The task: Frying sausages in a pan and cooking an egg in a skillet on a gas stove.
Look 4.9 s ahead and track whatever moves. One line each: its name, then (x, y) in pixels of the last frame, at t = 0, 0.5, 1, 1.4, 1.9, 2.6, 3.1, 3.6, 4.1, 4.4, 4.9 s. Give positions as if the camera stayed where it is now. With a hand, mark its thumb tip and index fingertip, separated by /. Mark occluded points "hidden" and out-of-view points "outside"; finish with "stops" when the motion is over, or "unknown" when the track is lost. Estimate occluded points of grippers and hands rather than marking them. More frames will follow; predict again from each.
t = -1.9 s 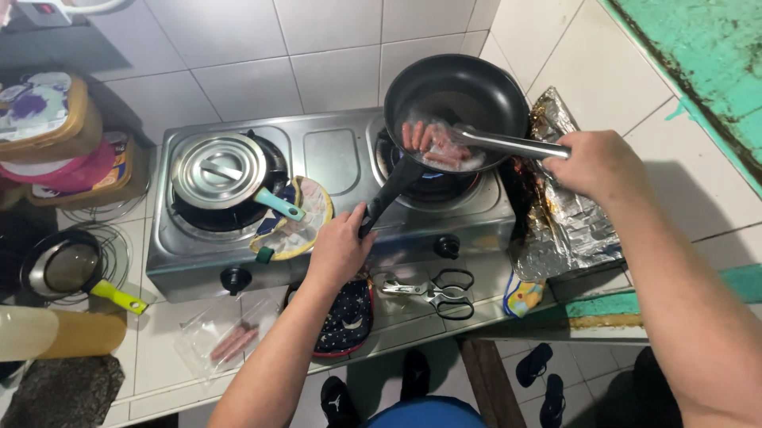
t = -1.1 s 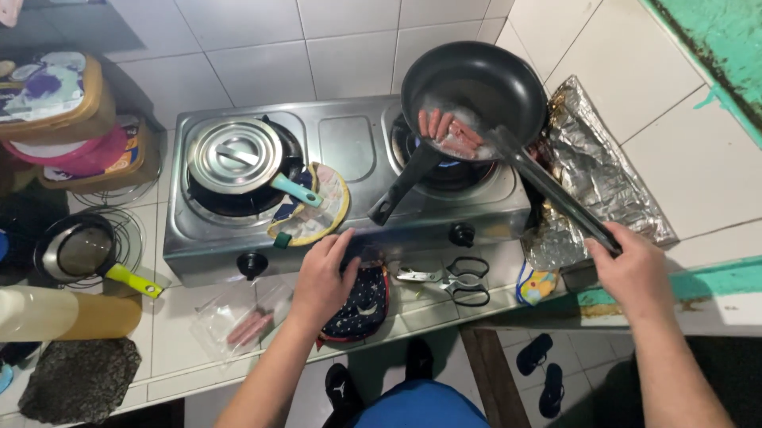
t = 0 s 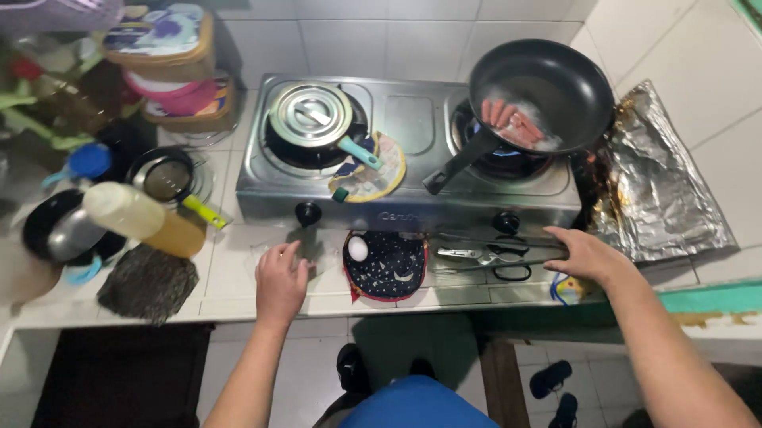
white whole egg: (357, 248) (357, 248) (357, 250) (348, 247) (253, 257) (262, 253) stops
clear plastic bag of sausages: (264, 256) (296, 258) (297, 260) (271, 266) (235, 266) stops
left hand: (306, 262)/(300, 243) (311, 295)/(303, 264) (306, 283)/(300, 260) (259, 287)/(271, 269) (233, 298)/(225, 268) (326, 307)/(320, 287) (329, 310)/(325, 278) (335, 311)/(326, 272) (335, 317)/(324, 278) stops
right hand: (547, 269)/(542, 226) (548, 227)/(557, 210) (357, 278)/(359, 246) (341, 255)/(349, 230) (254, 269)/(252, 244) (378, 298)/(387, 263) (402, 297)/(397, 283) (404, 298)/(399, 291) stops

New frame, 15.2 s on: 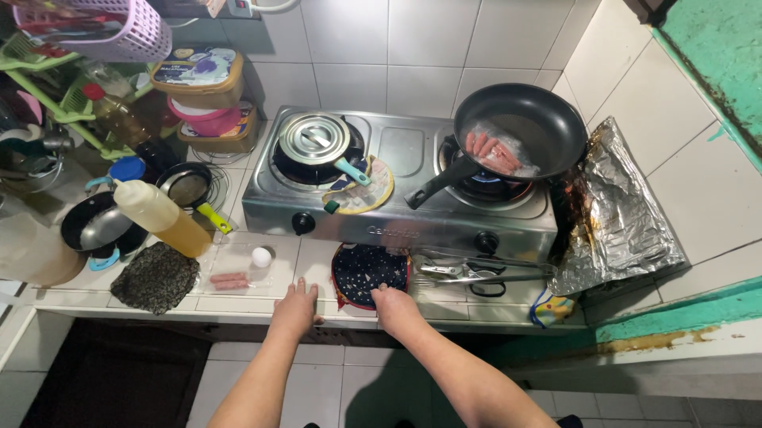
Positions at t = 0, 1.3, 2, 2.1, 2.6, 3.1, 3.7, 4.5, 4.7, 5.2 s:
metal tongs: (485, 269) (485, 269) (484, 267) (484, 264) (370, 217) (314, 176) (365, 168) (389, 193) (400, 205) (422, 207)
round steel lid: (314, 138) (314, 138) (314, 138) (314, 138) (314, 138) (312, 137) (371, 122) (392, 144) (386, 140) (386, 140)
left hand: (320, 324)/(315, 283) (323, 324)/(321, 285) (323, 324)/(320, 286) (321, 323)/(318, 284) (314, 263)/(307, 245) (287, 227)/(274, 199) (283, 220)/(283, 200) (300, 221)/(288, 200) (358, 199)/(347, 188) (369, 175)/(363, 175)
right hand: (385, 305)/(379, 300) (462, 269)/(458, 247) (542, 280)/(524, 256) (540, 287)/(524, 259) (382, 244)/(373, 263) (313, 186)/(306, 195) (361, 188)/(356, 192) (395, 211)/(384, 221) (408, 226)/(399, 235) (440, 235)/(433, 245)

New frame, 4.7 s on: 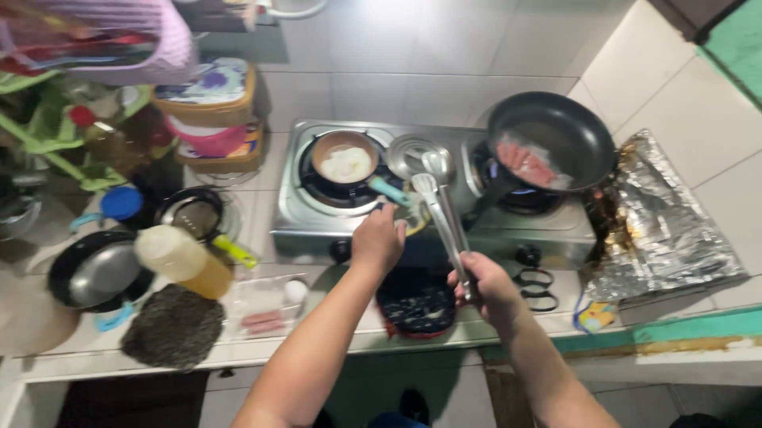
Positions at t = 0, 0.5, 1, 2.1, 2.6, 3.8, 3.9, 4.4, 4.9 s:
metal tongs: (449, 229) (481, 228) (467, 227) (262, 404) outside hidden hidden hidden hidden
small skillet with teal handle: (345, 158) (340, 155) (331, 153) outside hidden hidden hidden hidden hidden
fried egg: (345, 164) (344, 162) (334, 159) outside hidden hidden hidden hidden hidden
left hand: (405, 226)/(390, 214) (405, 196)/(396, 195) (356, 185)/(361, 199) outside unknown
right hand: (467, 253)/(456, 264) (505, 263)/(494, 272) (495, 256)/(481, 262) (333, 414)/(316, 409) outside unknown

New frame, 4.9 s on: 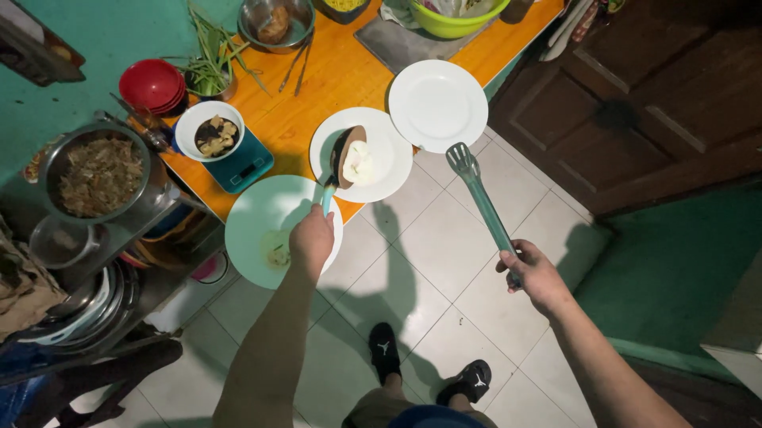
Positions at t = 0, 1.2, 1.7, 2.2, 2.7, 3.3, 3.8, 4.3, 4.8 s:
metal tongs: (486, 208) outside outside hidden hidden hidden hidden hidden hidden
small skillet with teal handle: (349, 157) (692, 315) outside outside hidden hidden hidden hidden hidden
left hand: (332, 215)/(321, 218) (618, 373)/(609, 380) outside outside unknown
right hand: (502, 252)/(501, 249) outside outside outside unknown

